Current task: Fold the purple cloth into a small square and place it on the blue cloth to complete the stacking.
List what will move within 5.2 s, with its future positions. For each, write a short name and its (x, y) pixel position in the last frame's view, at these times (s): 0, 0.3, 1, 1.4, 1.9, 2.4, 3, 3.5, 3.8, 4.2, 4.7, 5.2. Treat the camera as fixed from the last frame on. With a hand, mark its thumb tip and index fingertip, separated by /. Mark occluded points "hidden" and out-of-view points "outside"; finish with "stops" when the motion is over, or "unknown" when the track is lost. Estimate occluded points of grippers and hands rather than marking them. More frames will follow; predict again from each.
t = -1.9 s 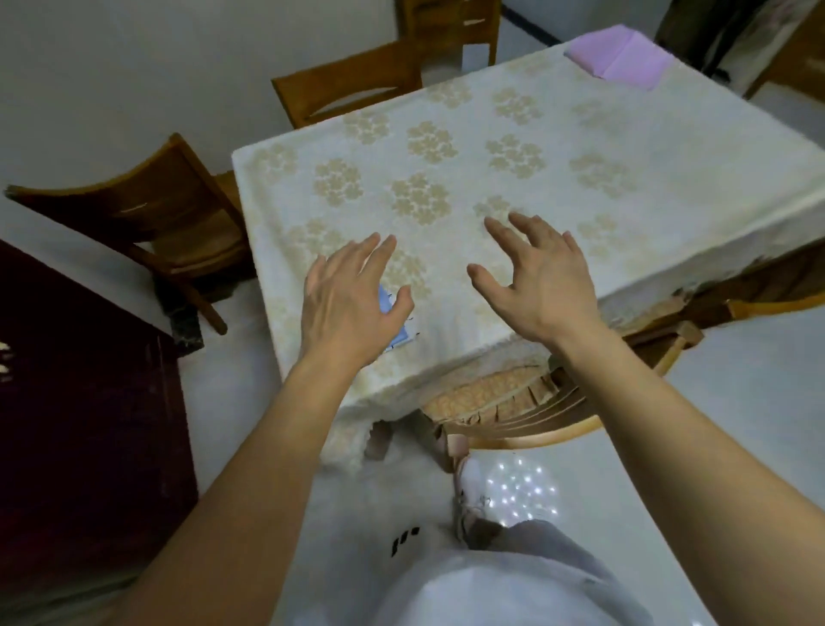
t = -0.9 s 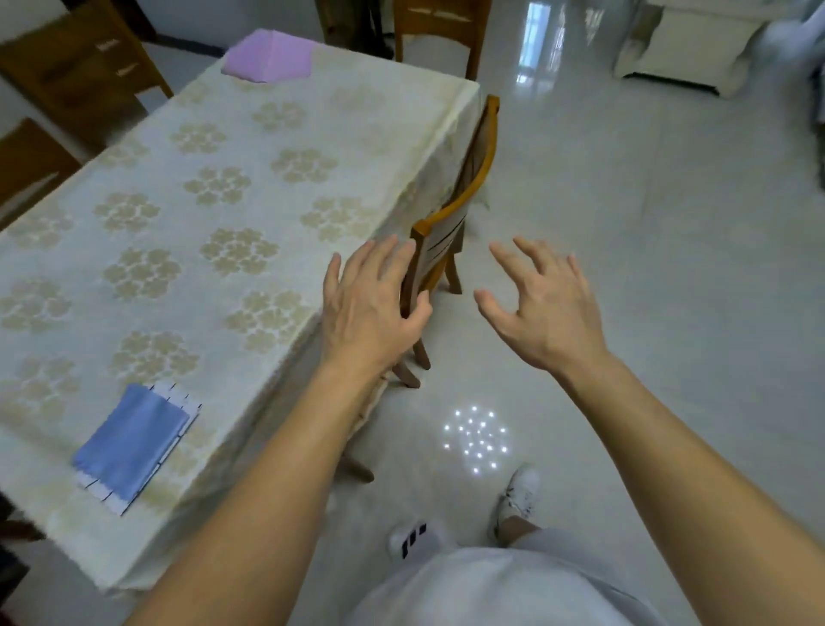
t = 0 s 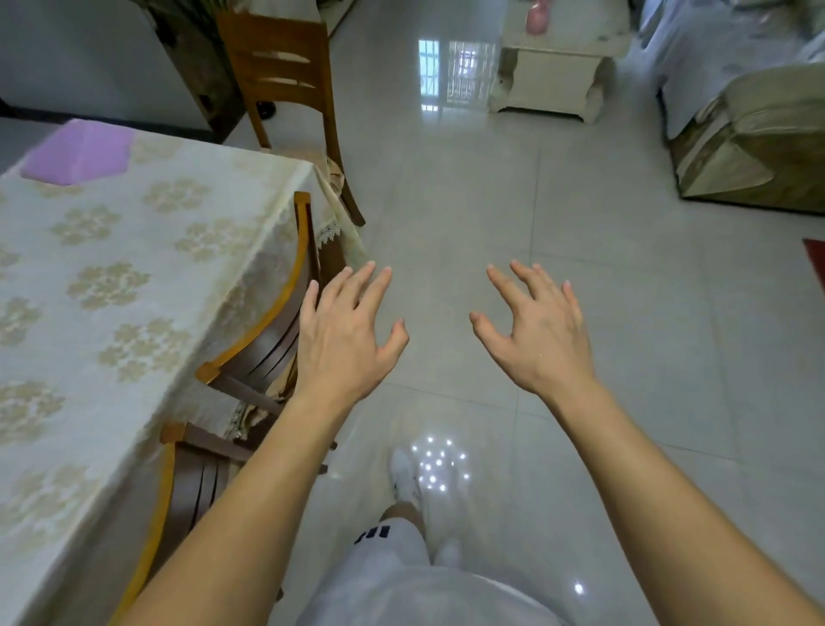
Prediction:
left hand: (395, 319)/(380, 270) (407, 257)/(395, 215) (396, 101)/(386, 75) (410, 64)/(398, 42) (432, 13)/outside outside outside outside outside outside outside outside
right hand: (478, 316)/(494, 271) (475, 253)/(490, 217) (444, 96)/(461, 83) (450, 57)/(461, 46) (464, 9)/(467, 0) outside outside outside outside outside outside outside

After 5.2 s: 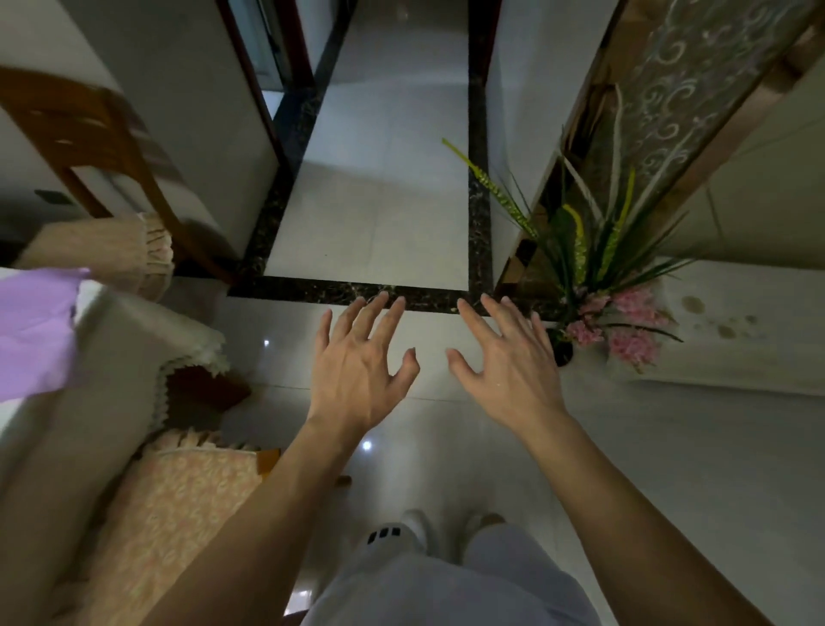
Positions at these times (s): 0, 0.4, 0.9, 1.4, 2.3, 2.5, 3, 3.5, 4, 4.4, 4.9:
purple cloth: (33, 330) (33, 330) (33, 330) (33, 330) (33, 330) (33, 330) (33, 330) (33, 330) (36, 351) (54, 352) (54, 353)
left hand: (410, 348)/(393, 300) (375, 275)/(353, 243) (360, 184)/(329, 165) (281, 192)/(244, 184) (1, 259)/outside outside outside outside outside outside outside
right hand: (452, 350)/(466, 301) (409, 267)/(414, 229) (383, 182)/(373, 148) (298, 184)/(275, 162) (34, 230)/(4, 218) outside outside outside outside outside outside

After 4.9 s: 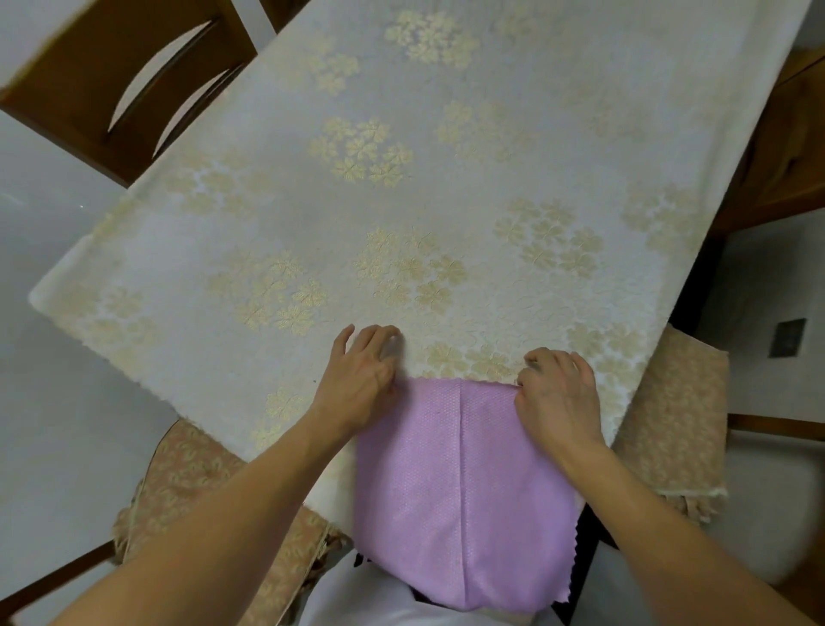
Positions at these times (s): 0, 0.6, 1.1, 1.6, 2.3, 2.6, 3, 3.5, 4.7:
purple cloth: (463, 490) (448, 419) (452, 414) (455, 423) (457, 423) (437, 419) (376, 381) (406, 395) (407, 397)
left hand: (386, 386)/(382, 378) (404, 299)/(395, 296) (370, 340)/(366, 328) (332, 433)/(315, 409) (336, 430)/(324, 429) (302, 426)/(290, 423) (233, 363)/(229, 368) (354, 462)/(355, 465) (393, 495)/(392, 480)
right hand: (539, 397)/(531, 397) (548, 339)/(552, 337) (521, 340)/(515, 329) (390, 330)/(385, 333) (376, 339)/(370, 331) (374, 315)/(374, 315) (379, 253)/(380, 255) (470, 344)/(472, 347) (517, 364)/(514, 363)

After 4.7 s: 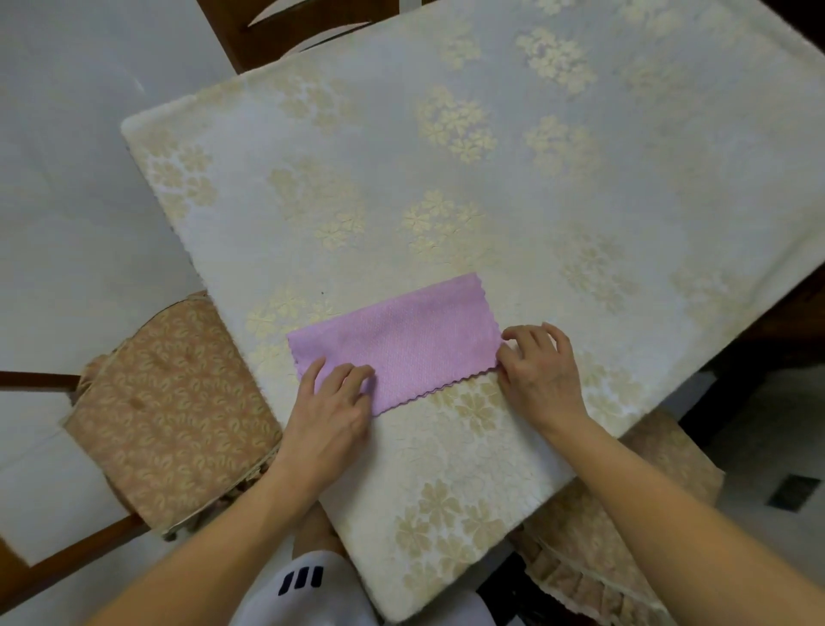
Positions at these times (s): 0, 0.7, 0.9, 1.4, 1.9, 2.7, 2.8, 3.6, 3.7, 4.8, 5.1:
purple cloth: (400, 346) (399, 345) (393, 350) (389, 352) (390, 348) (394, 351) (394, 351) (394, 354) (393, 354) (467, 329) (466, 332)
left hand: (348, 422)/(353, 407) (390, 351)/(371, 304) (378, 353)/(353, 306) (374, 365)/(355, 312) (366, 360)/(349, 310) (431, 292)/(455, 286) (445, 288)/(463, 286) (475, 296)/(485, 281) (476, 298)/(482, 285) (532, 256)/(533, 247) (518, 253)/(516, 243)
right hand: (515, 361)/(513, 357) (423, 331)/(430, 286) (408, 336)/(419, 286) (413, 325)/(435, 272) (422, 324)/(447, 276) (509, 379)/(528, 377) (506, 385)/(521, 385) (500, 359)/(516, 366) (498, 359)/(513, 367) (576, 337)/(576, 341) (577, 339)/(576, 339)

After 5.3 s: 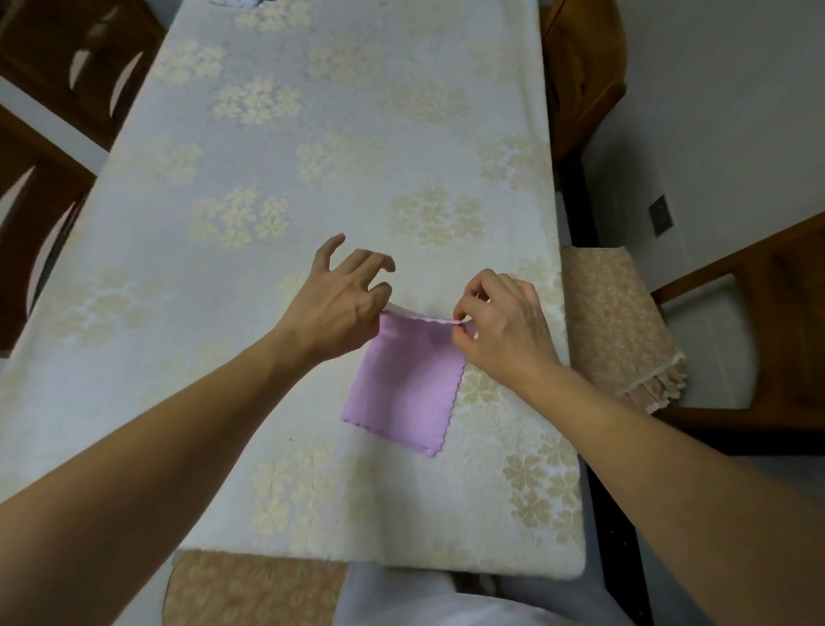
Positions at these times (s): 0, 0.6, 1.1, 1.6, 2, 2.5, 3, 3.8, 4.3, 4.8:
purple cloth: (407, 377) (406, 389) (405, 389) (402, 395) (404, 391) (412, 391) (405, 392) (406, 394) (406, 388) (418, 373)
left hand: (367, 308)/(363, 303) (348, 403)/(341, 402) (350, 426)/(345, 419) (397, 386)/(398, 339) (396, 388)/(394, 335) (392, 389)/(386, 338) (357, 356)/(343, 336) (370, 366)/(366, 385) (368, 353)/(367, 368) (358, 347)/(365, 365)
right hand: (468, 323)/(468, 322) (437, 432)/(444, 430) (427, 450)/(442, 451) (401, 392)/(421, 350) (401, 396)/(432, 347) (412, 405)/(455, 353) (440, 399)/(469, 357) (429, 381)/(443, 400) (421, 386)/(425, 388) (460, 336)/(465, 361)

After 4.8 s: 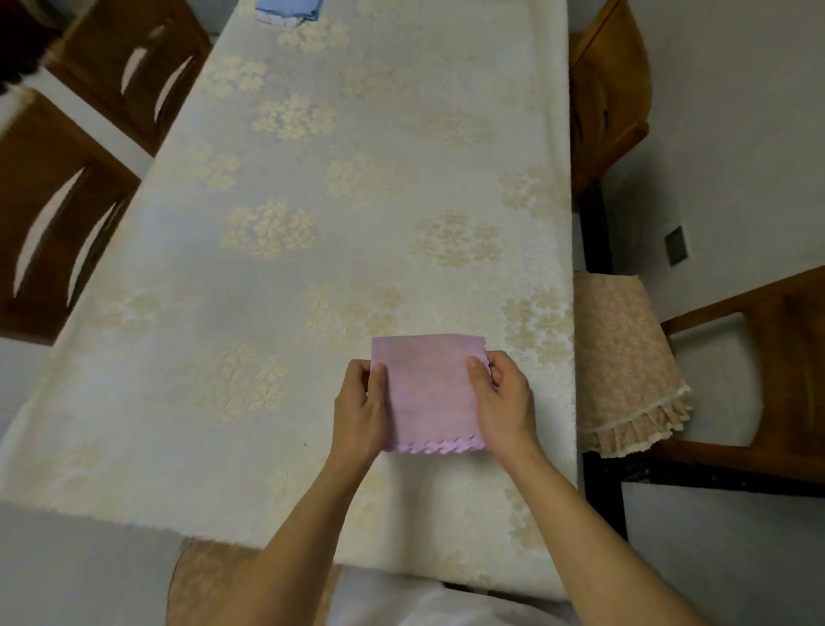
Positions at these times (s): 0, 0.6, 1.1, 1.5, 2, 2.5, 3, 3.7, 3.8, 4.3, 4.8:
purple cloth: (432, 392) (502, 408) (490, 454) outside outside outside outside hidden hidden hidden hidden
left hand: (378, 364)/(383, 381) (442, 384)/(453, 399) (420, 464)/(437, 471) outside outside outside unknown
right hand: (474, 361)/(477, 385) (551, 371)/(552, 398) (524, 391)/(523, 410) (419, 529)/(441, 546) outside outside unknown

